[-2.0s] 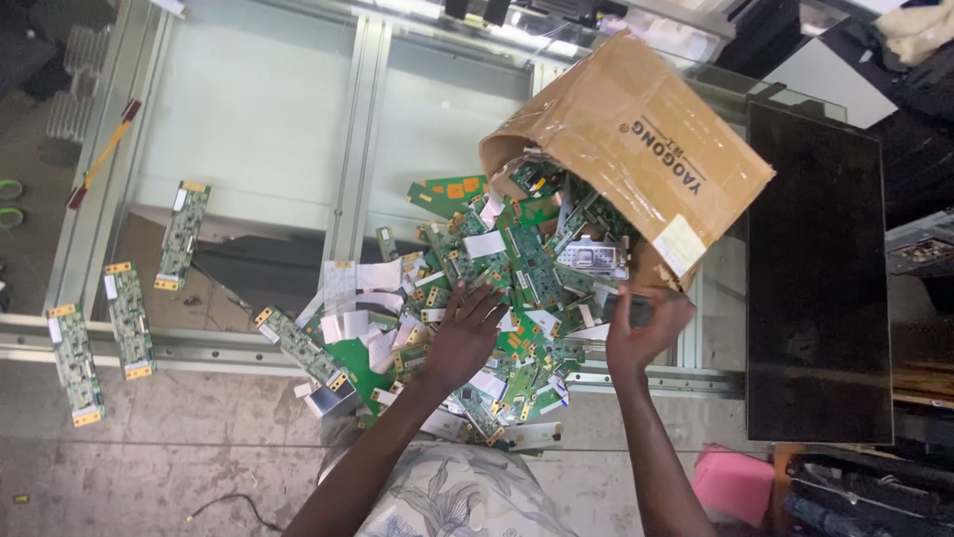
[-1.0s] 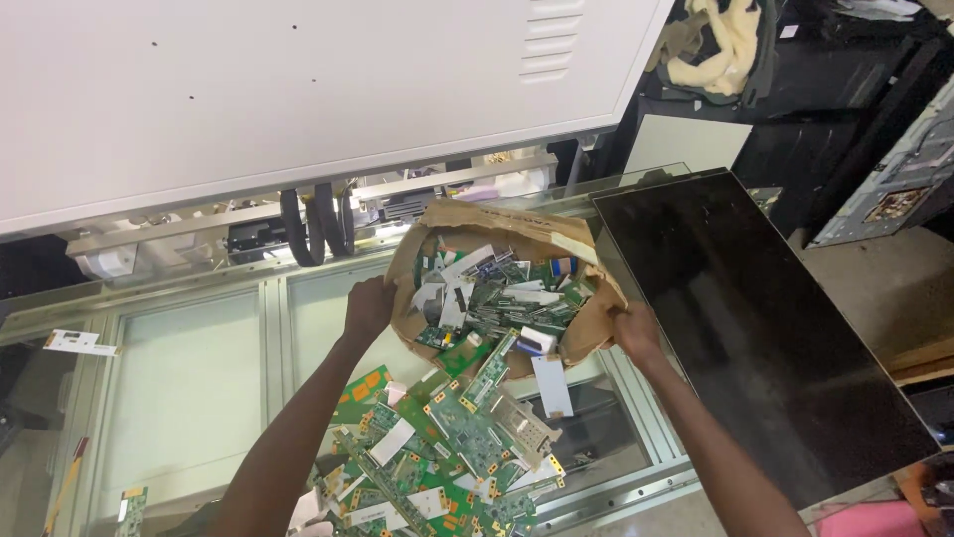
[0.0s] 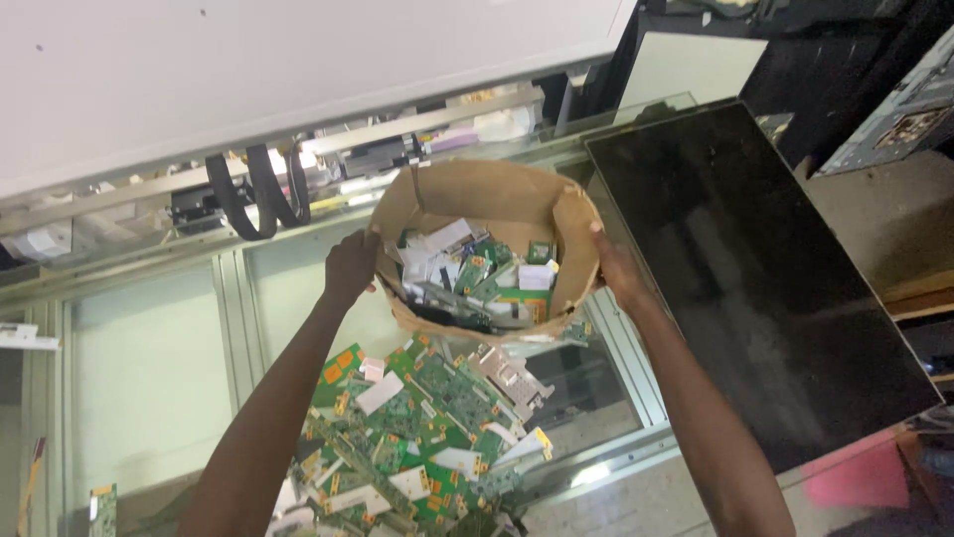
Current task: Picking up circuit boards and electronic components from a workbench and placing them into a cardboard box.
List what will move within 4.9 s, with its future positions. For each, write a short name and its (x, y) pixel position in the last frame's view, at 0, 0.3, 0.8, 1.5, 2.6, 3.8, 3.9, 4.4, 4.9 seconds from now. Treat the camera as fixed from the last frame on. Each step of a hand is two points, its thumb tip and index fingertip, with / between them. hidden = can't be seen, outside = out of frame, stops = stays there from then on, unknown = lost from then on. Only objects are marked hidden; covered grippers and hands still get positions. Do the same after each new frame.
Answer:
brown cardboard box: (489, 251) (489, 274) stops
perforated metal shield plate: (511, 380) (511, 380) (474, 383) (460, 430) (485, 310) (485, 310) (485, 310) (485, 310) hidden
bunch of green circuit boards with white ribbon: (447, 394) (447, 394) (447, 394) (447, 394) (425, 398) (382, 416) (377, 413) (355, 354) (316, 288)
left hand: (373, 224)/(375, 249) (349, 407)/(344, 382) (351, 480)/(321, 455) (355, 466)/(321, 449) (364, 482)/(329, 464) (379, 492)/(344, 462) (372, 490)/(340, 474) (339, 430)/(292, 389) (294, 353)/(244, 298)
right hand: (591, 227)/(580, 258) (584, 343)/(570, 345) (478, 409)/(486, 401) (489, 454)/(478, 460) (414, 414)/(449, 390) (386, 456)/(409, 396) (381, 453)/(406, 389) (368, 379)/(370, 346) (308, 320)/(305, 286)

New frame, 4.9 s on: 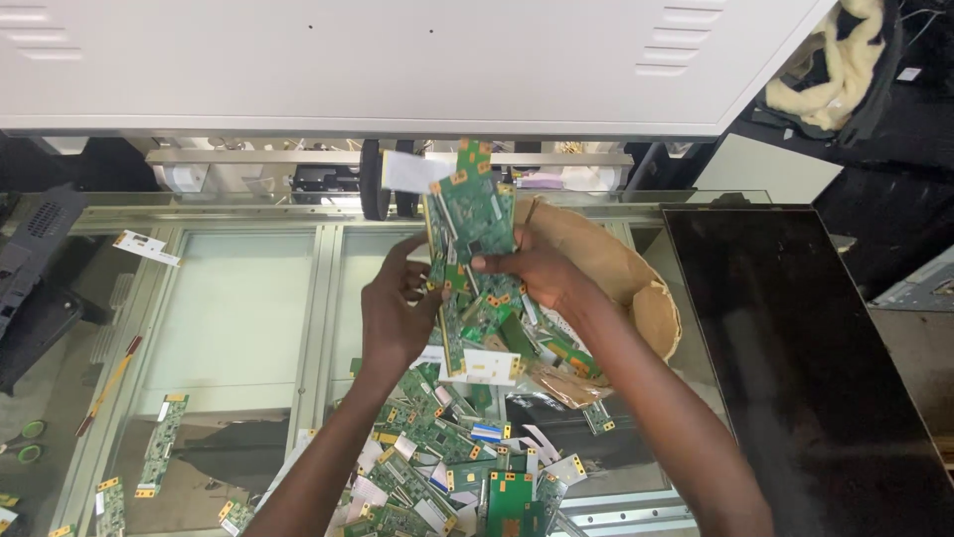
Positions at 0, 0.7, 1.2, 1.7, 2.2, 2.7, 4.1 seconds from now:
bunch of green circuit boards with white ribbon: (471, 246) (556, 285) (533, 305) stops
bunch of bright green boards with orange patches: (510, 500) (510, 500) (510, 500) (510, 500) (494, 520) (486, 530) (609, 526)
left hand: (446, 290)/(423, 237) (531, 290)/(496, 257) (373, 431)/(383, 428) outside outside outside outside
right hand: (465, 267)/(463, 242) (559, 293)/(566, 264) (575, 303)/(565, 298) (568, 502)/(585, 484) (520, 507)/(529, 495) (499, 521)/(510, 515) (635, 491)/(670, 495)

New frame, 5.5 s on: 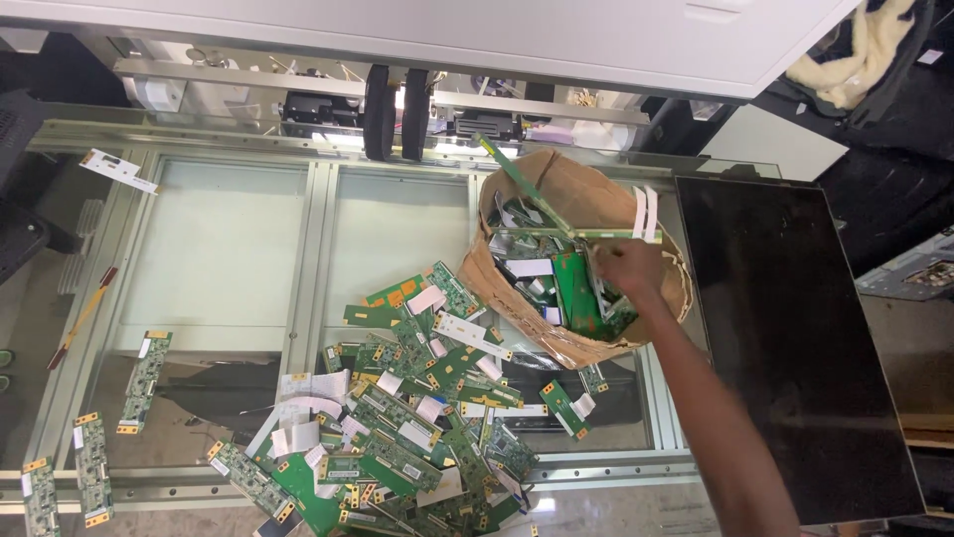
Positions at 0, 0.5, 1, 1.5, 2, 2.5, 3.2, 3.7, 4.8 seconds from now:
bunch of narrow circuit boards with ribbon cables: (396, 436) (396, 436) (396, 436) (396, 436) (396, 436) (396, 436) (388, 443) (392, 451) (400, 455)
right hand: (602, 243)/(608, 258) (585, 238)/(594, 246) (598, 246)/(600, 245) (446, 470)/(440, 427) (377, 524)/(380, 436) (397, 492)/(396, 424) (387, 499)/(395, 434) (394, 484)/(416, 441) (406, 491)/(412, 451)

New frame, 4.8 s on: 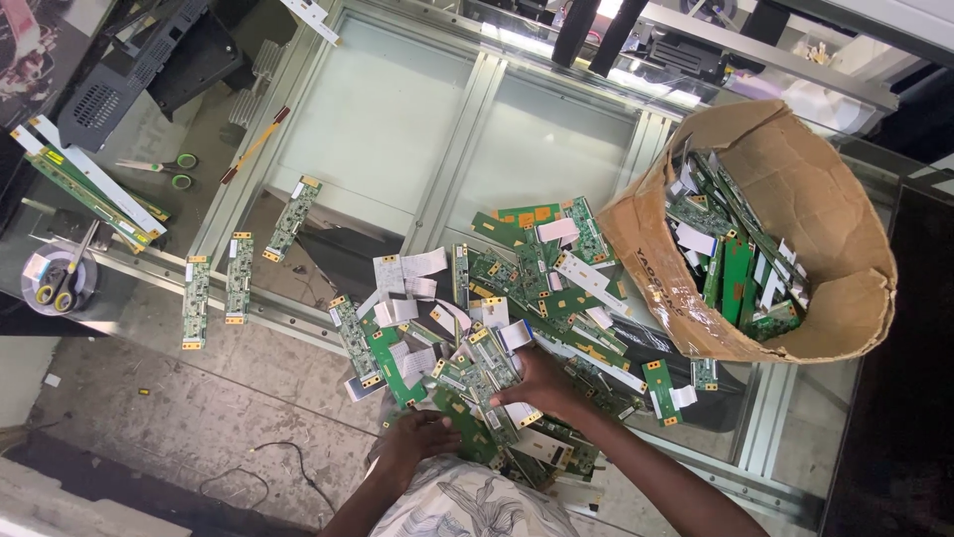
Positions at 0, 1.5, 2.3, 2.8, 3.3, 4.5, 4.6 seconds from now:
bunch of narrow circuit boards with ribbon cables: (489, 370) (717, 225) (750, 245) (739, 256) stops
long green board with long white ribbon: hidden (746, 36) (733, 123) (727, 137) (805, 106) (774, 234) (774, 234)
right hand: (491, 403)/(503, 371) (720, 222)/(721, 190) (766, 270)/(769, 253) (743, 156)/(768, 132) (838, 106)/(847, 91) (530, 448)/(549, 421) (514, 472)/(555, 418)

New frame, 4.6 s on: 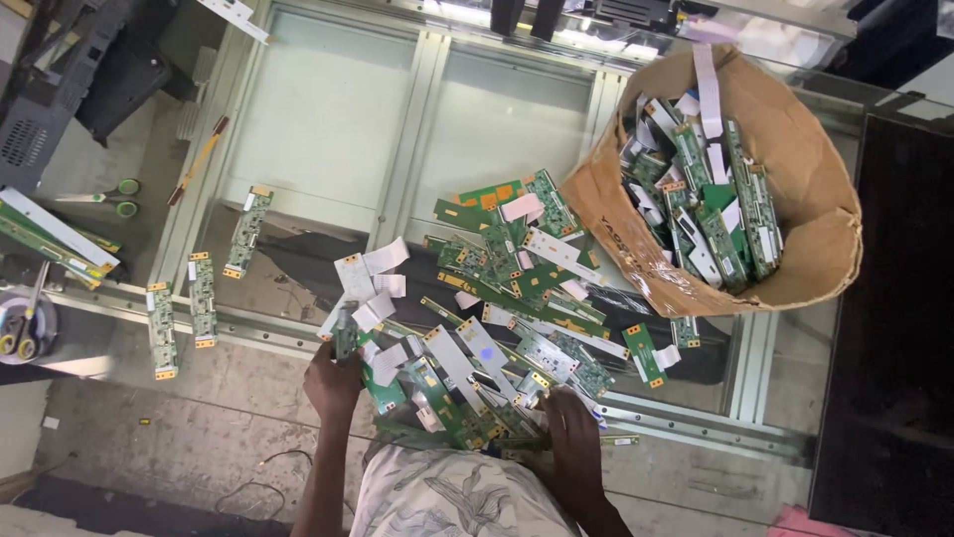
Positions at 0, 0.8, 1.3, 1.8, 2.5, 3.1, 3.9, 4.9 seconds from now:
bunch of long green and white boards: (462, 370) (462, 370) (462, 370) (468, 371) (457, 367) (458, 371) (442, 380) (636, 287)
bunch of long bright green boards: (391, 385) (391, 385) (391, 385) (388, 391) (335, 373) (356, 360) (375, 369) (365, 365)
left hand: (358, 352)/(345, 362) (394, 445)/(395, 433) (405, 446)/(426, 429) (405, 452)/(408, 434) (314, 398)/(326, 388) (357, 400)/(349, 402) (395, 399)/(391, 397) (382, 403)/(376, 413)
right hand: (507, 455)/(542, 397) (532, 422)/(555, 390) (552, 403)/(559, 393) (507, 383)/(527, 350) (505, 360)/(526, 340) (483, 385)/(516, 362) (454, 394)/(492, 392) (635, 302)/(639, 296)

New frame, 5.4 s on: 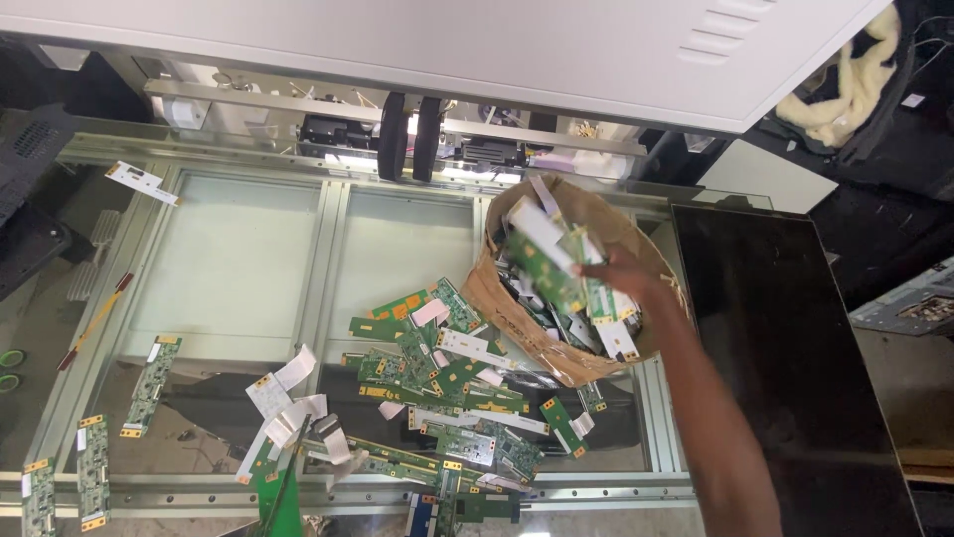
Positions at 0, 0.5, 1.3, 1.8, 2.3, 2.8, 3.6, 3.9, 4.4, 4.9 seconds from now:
bunch of long green and white boards: (566, 272) (562, 294) stops
bunch of long bright green boards: hidden hidden (479, 417) (633, 239) (602, 280) stops
bunch of green circuit boards with pink ribbon: (429, 340) (429, 340) (429, 340) (429, 340) (429, 340) (412, 355) (401, 371) (400, 372) (405, 370) (430, 346)
right hand: (573, 261)/(593, 267) (582, 283)/(588, 264) (462, 460)/(476, 467) (617, 271)/(626, 260) (478, 341)/(474, 328) (425, 334)/(417, 307) (418, 358)/(422, 349) (420, 362)/(423, 362) (422, 393)/(427, 379) (441, 351)/(445, 345)

